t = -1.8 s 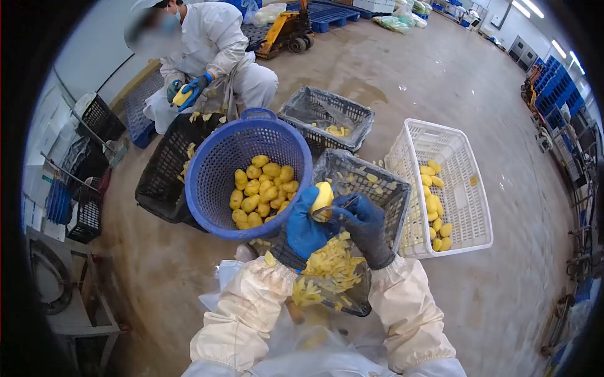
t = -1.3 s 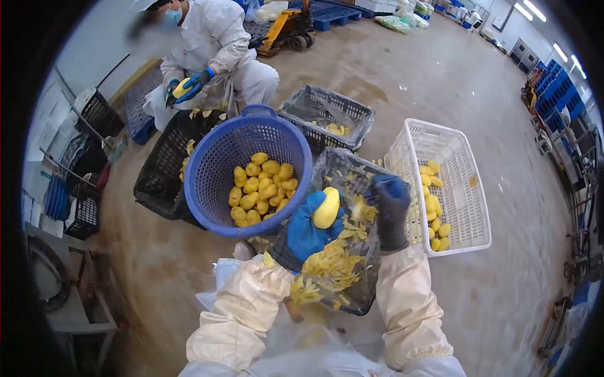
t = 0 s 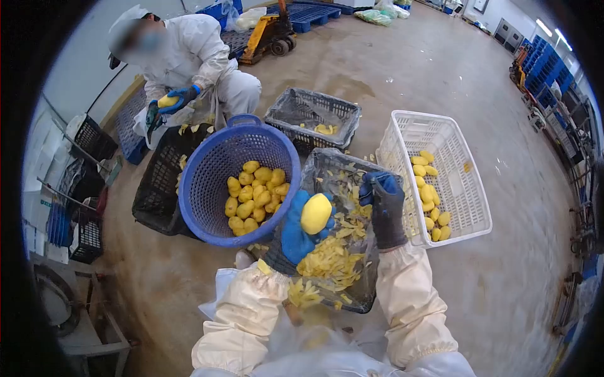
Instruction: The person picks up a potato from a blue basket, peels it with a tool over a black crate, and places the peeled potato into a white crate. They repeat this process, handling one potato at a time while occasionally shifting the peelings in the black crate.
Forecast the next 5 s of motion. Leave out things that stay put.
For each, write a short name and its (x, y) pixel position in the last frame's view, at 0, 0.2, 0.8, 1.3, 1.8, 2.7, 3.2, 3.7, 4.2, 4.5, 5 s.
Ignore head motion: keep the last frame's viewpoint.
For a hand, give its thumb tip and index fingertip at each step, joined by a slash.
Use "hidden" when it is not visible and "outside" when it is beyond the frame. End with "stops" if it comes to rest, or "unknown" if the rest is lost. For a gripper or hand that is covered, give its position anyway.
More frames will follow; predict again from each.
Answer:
metal vegetable peeler: (367, 188) (325, 201) (363, 194) (409, 184) (394, 196) (340, 181) (406, 173) hidden hidden hidden hidden
oval yellow potato: (316, 214) (313, 211) (321, 203) (340, 201) (383, 225) hidden hidden hidden hidden hidden (399, 188)
left hand: (302, 196)/(324, 198) (296, 194)/(320, 196) (305, 192)/(321, 192) (348, 208)/(338, 177) (384, 227)/(388, 205) (261, 183)/(261, 183) (252, 193)/(252, 196) (284, 188)/(284, 181) (296, 202)/(294, 195) (310, 199)/(309, 192) (344, 211)/(345, 201)
right hand: (361, 185)/(356, 184) (338, 198)/(341, 192) (357, 195)/(357, 193) (409, 177)/(405, 178) (402, 183)/(397, 183) (351, 180)/(348, 184) (406, 173)/(404, 171) (449, 204)/(451, 201) (432, 207)/(432, 206) (427, 201)/(432, 198) (394, 196)/(403, 175)

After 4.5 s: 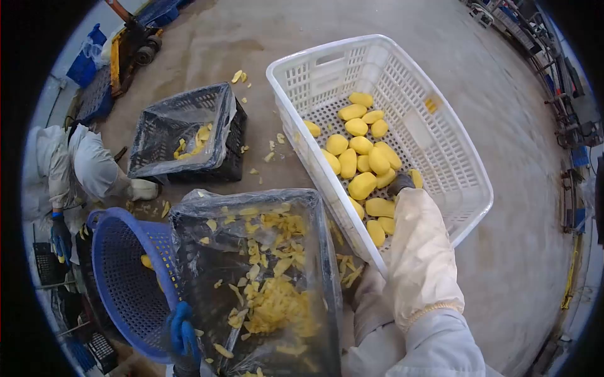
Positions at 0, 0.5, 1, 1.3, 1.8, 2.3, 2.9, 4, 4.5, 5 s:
oval yellow potato: hidden (288, 289) outside outside outside outside outside outside hidden hidden
left hand: (184, 325)/(181, 309) (212, 375)/(209, 349) outside outside outside outside (156, 374)/(171, 367) outside/(241, 359) (292, 336)/(293, 323) (132, 311)/(135, 309)
right hand: (383, 174)/(388, 165) (286, 307)/(287, 259) outside outside outside outside outside outside outside outside

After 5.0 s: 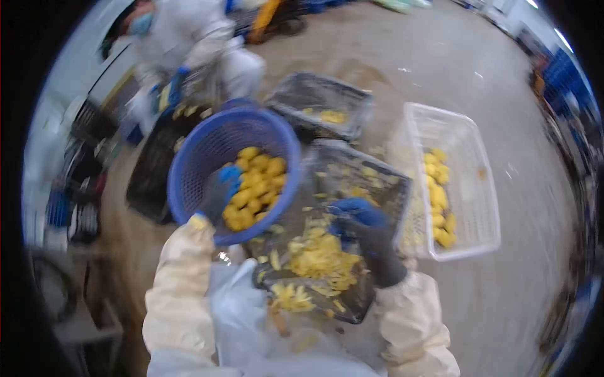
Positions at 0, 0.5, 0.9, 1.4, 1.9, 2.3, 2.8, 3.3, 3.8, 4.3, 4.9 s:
metal vegetable peeler: (330, 217) (319, 208) (321, 207) (302, 234) (306, 235) (319, 220) (337, 199) (283, 248) (304, 225) (326, 207) (334, 204)
long yellow potato: hidden (271, 205) (271, 205) (247, 190) (277, 264) (236, 272) (266, 258) (263, 253) (257, 244) (266, 258) (272, 257)
left hand: (237, 178)/(239, 179) (256, 197)/(254, 184) (269, 192)/(268, 185) (263, 181)/(266, 171) (302, 259)/(304, 227) (250, 239)/(269, 235) (267, 229)/(293, 228) (265, 222)/(295, 225) (255, 214)/(285, 215) (266, 226)/(295, 229) (266, 223)/(296, 227)
right hand: (337, 214)/(332, 209) (329, 200)/(328, 202) (326, 199)/(328, 202) (307, 222)/(309, 213) (312, 234)/(310, 221) (303, 239)/(297, 233) (335, 203)/(328, 204) (313, 225)/(309, 224) (310, 224)/(309, 220) (325, 210)/(323, 204) (332, 200)/(331, 198)

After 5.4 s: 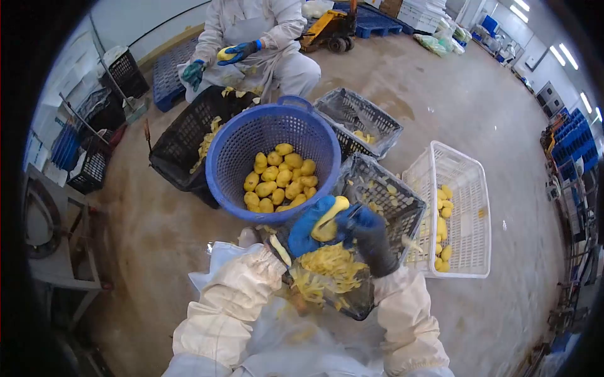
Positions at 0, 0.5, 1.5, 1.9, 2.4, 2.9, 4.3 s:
metal vegetable peeler: (333, 224) (377, 205) (341, 222) (350, 220) (362, 212) (381, 204) (359, 206)
long yellow potato: (330, 219) (331, 217) (328, 213) (333, 223) (346, 224) (348, 227) (329, 207)
left hand: (328, 200)/(345, 211) (326, 195)/(345, 203) (321, 195)/(341, 202) (326, 201)/(344, 207) (354, 240)/(354, 201) (350, 238)/(356, 200) (320, 189)/(329, 191)
right hand: (362, 207)/(358, 209) (374, 203)/(373, 199) (355, 220)/(353, 215) (364, 209)/(362, 210) (393, 195)/(384, 200) (395, 198)/(388, 200) (372, 207)/(366, 208)

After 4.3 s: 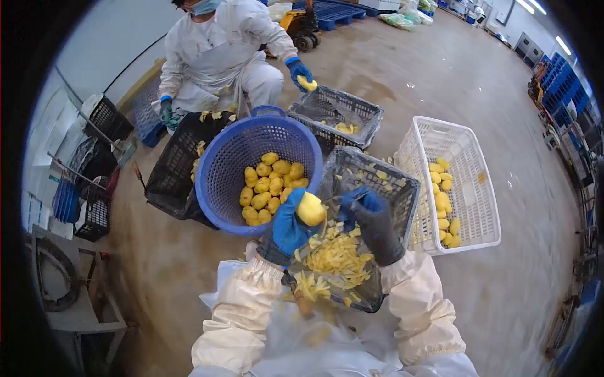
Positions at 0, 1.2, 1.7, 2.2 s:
metal vegetable peeler: (335, 202) (317, 203) (309, 213) (376, 213)
long yellow potato: (311, 208) (307, 201) (307, 199) (307, 227)
left hand: (297, 193)/(307, 193) (297, 192)/(305, 190) (314, 205)/(295, 187) (299, 215)/(311, 209)
right hand: (348, 200)/(344, 202) (333, 201)/(333, 197) (330, 206)/(333, 200) (366, 227)/(367, 215)

